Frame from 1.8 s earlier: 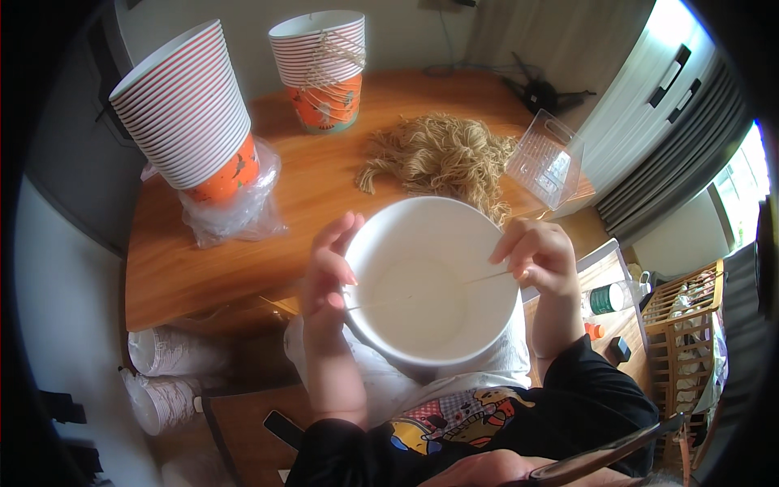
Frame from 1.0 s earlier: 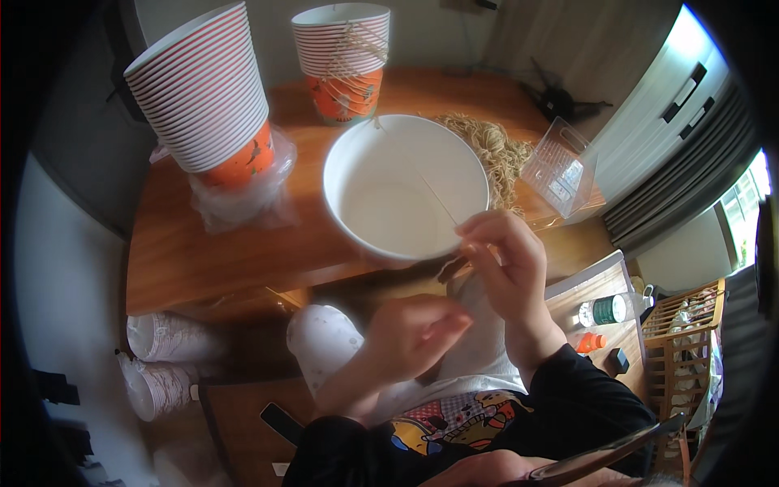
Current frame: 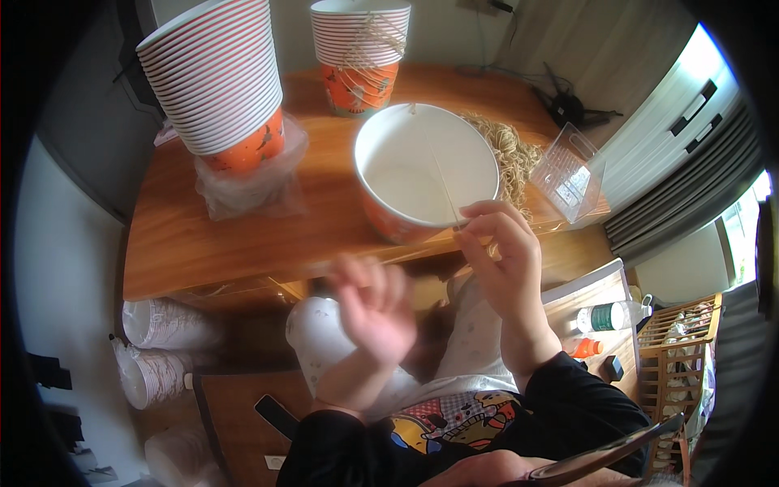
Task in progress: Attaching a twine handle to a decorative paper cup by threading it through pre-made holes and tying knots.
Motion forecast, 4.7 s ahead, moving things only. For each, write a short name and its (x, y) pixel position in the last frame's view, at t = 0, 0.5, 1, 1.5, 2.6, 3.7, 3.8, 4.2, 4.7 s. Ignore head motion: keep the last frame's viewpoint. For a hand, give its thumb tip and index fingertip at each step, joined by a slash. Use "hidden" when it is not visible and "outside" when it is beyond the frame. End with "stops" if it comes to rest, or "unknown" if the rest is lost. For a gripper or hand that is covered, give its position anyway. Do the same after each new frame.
piece of twine: (448, 197) (448, 197) (492, 188) (489, 180) (489, 180) (484, 172) (483, 172) (482, 173) (491, 181)
left hand: (331, 274)/(362, 289) (306, 272)/(342, 294) (450, 264)/(444, 292) (473, 274)/(485, 276) (452, 265)/(452, 268) (452, 242)/(452, 247) (452, 241)/(451, 247) (444, 242)/(439, 241) (439, 250)/(446, 244)
right hand: (460, 237)/(468, 232) (460, 229)/(466, 227) (511, 214)/(516, 209) (486, 269)/(499, 245) (502, 272)/(524, 221) (473, 239)/(459, 220) (471, 238)/(457, 220) (482, 232)/(473, 217) (464, 281)/(471, 272)

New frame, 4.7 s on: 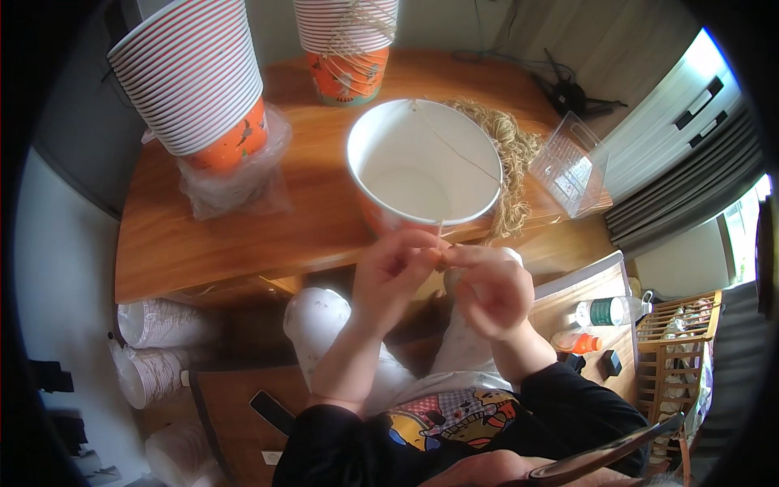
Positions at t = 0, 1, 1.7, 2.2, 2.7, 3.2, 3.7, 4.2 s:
piece of twine: (487, 175) (483, 179) (482, 184) (481, 188) (475, 194) (461, 195) (454, 193) (450, 193)
left hand: (429, 250)/(437, 243) (426, 247)/(422, 240) (432, 253)/(428, 243) (432, 254)/(425, 241) (439, 259)/(435, 246) (428, 254)/(423, 246) (416, 248)/(416, 242) (415, 250)/(410, 244)
right hand: (456, 283)/(463, 276) (449, 258)/(482, 243) (446, 266)/(472, 253) (447, 261)/(469, 245) (447, 262)/(461, 252) (448, 249)/(471, 243) (438, 249)/(441, 238) (436, 256)/(436, 243)

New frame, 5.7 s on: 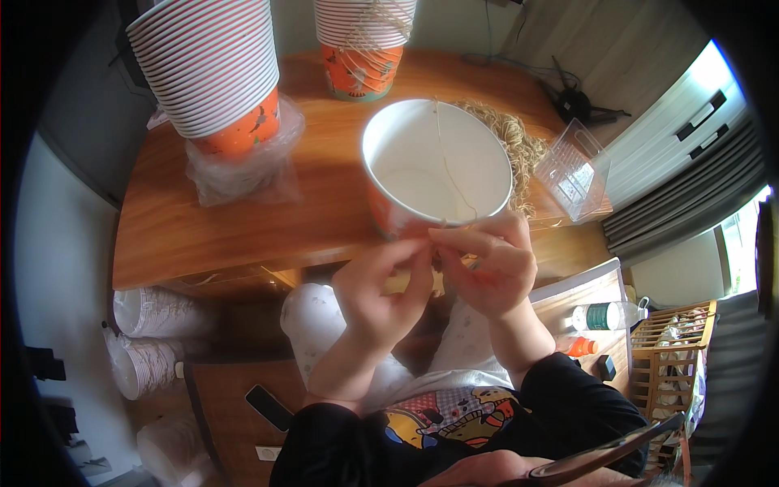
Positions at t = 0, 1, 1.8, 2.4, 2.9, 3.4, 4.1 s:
piece of twine: (458, 191) (456, 194) (463, 196) (462, 199) (460, 198) (472, 202) (469, 204)
left hand: (422, 253)/(420, 243) (439, 254)/(436, 250) (444, 256)/(453, 242) (447, 248)/(442, 240) (444, 257)/(441, 250) (443, 256)/(446, 255) (440, 241)/(452, 240)
right hand: (439, 246)/(468, 240) (458, 250)/(496, 257) (461, 246)/(474, 243) (453, 249)/(471, 239) (458, 258)/(485, 248) (462, 260)/(488, 246) (455, 262)/(491, 260)

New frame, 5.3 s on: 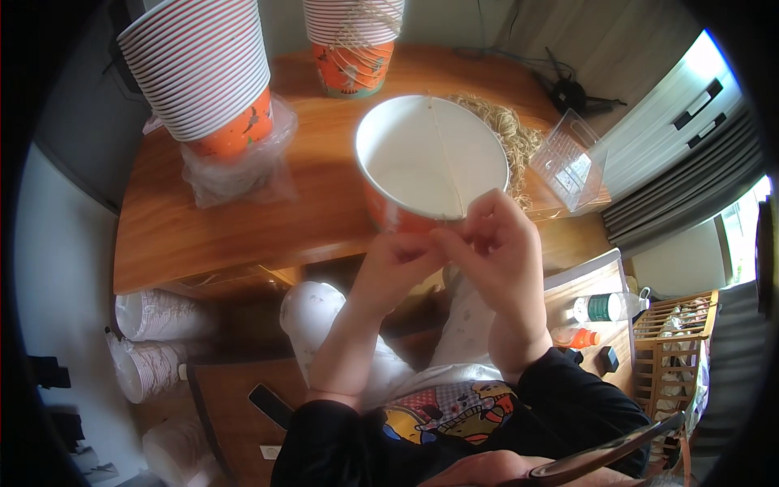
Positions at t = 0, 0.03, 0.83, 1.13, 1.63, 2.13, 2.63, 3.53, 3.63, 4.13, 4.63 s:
piece of twine: (456, 189) (455, 189) (463, 198) (466, 199) (462, 195) (461, 192) (461, 194) (470, 193) (471, 193) (479, 195) (490, 194)
left hand: (445, 246)/(450, 253) (445, 247)/(450, 254) (432, 240)/(449, 244) (434, 232)/(446, 241) (436, 239)/(439, 246) (436, 236)/(439, 244) (457, 255)/(451, 241) (442, 239)/(454, 234) (443, 240)/(456, 236) (437, 239)/(452, 233) (427, 233)/(448, 237)
right hand: (438, 236)/(467, 234) (439, 234)/(469, 233) (452, 260)/(478, 263) (451, 255)/(490, 258) (453, 254)/(497, 248) (453, 259)/(499, 252) (456, 249)/(498, 259) (467, 267)/(489, 259) (460, 261)/(469, 249) (466, 271)/(467, 267) (463, 270)/(468, 255)

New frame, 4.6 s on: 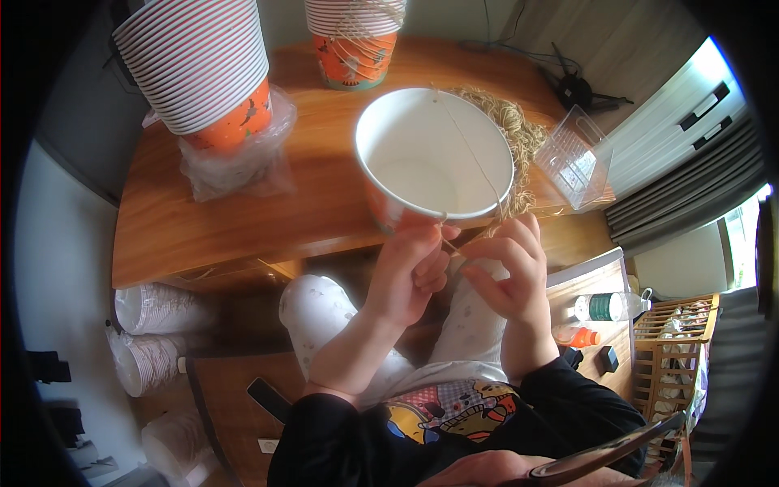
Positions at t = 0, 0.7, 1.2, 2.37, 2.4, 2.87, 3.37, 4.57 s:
orange Halloween paper cup: (432, 159) (446, 166) (459, 167) (458, 188) (459, 189) (458, 181) (425, 172) (410, 212)
piece of twine: (494, 190) (493, 234) hidden (453, 216) (454, 217) (457, 200) (411, 255) (409, 309)
left hand: (428, 229)/(450, 232) (431, 230)/(450, 234) (476, 239)/(493, 247) (401, 259)/(338, 157) (408, 262)/(341, 156) (462, 260)/(371, 175) (450, 236)/(358, 191) (286, 275)/(340, 179)
right hand: (464, 267)/(470, 252) (495, 252)/(499, 240) (482, 165)/(484, 149) (510, 367)/(507, 350) (516, 363)/(507, 350) (473, 364)/(450, 356) (453, 336)/(452, 317) (484, 255)/(481, 239)

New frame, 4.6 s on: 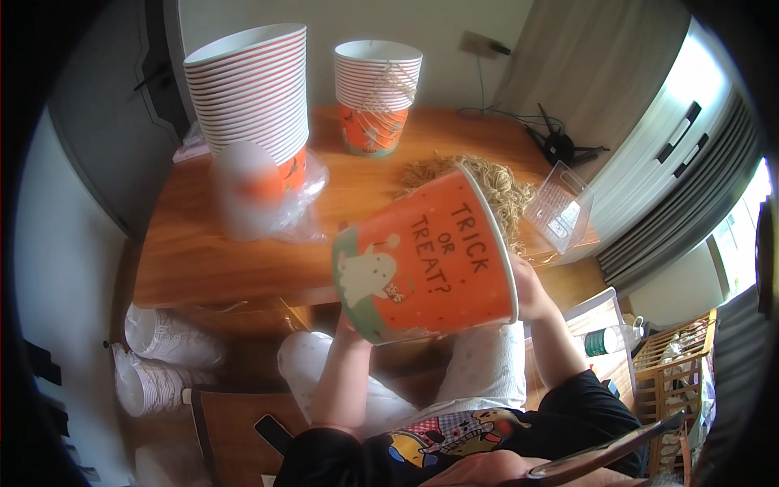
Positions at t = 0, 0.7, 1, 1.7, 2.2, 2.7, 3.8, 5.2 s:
orange Halloween paper cup: (426, 258) (428, 239) (479, 100) (417, 19) (393, 33) (379, 45) (380, 49) (378, 53)
piece of twine: (426, 336) (391, 190) hidden hidden hidden hidden hidden hidden
left hand: (330, 302)/(368, 232) (396, 337)/(324, 239) (287, 257)/(277, 242) (283, 242)/(276, 238) (283, 243)/(280, 241) (283, 242)/(280, 243) (284, 241)/(281, 243) (288, 243)/(287, 244)
right hand: (484, 293)/(482, 279) (499, 286)/(494, 257) (546, 71)/(530, 73) (456, 14)/(451, 9) (405, 25)/(405, 13) (394, 44)/(385, 40) (407, 61)/(389, 56) (351, 57)/(382, 41)

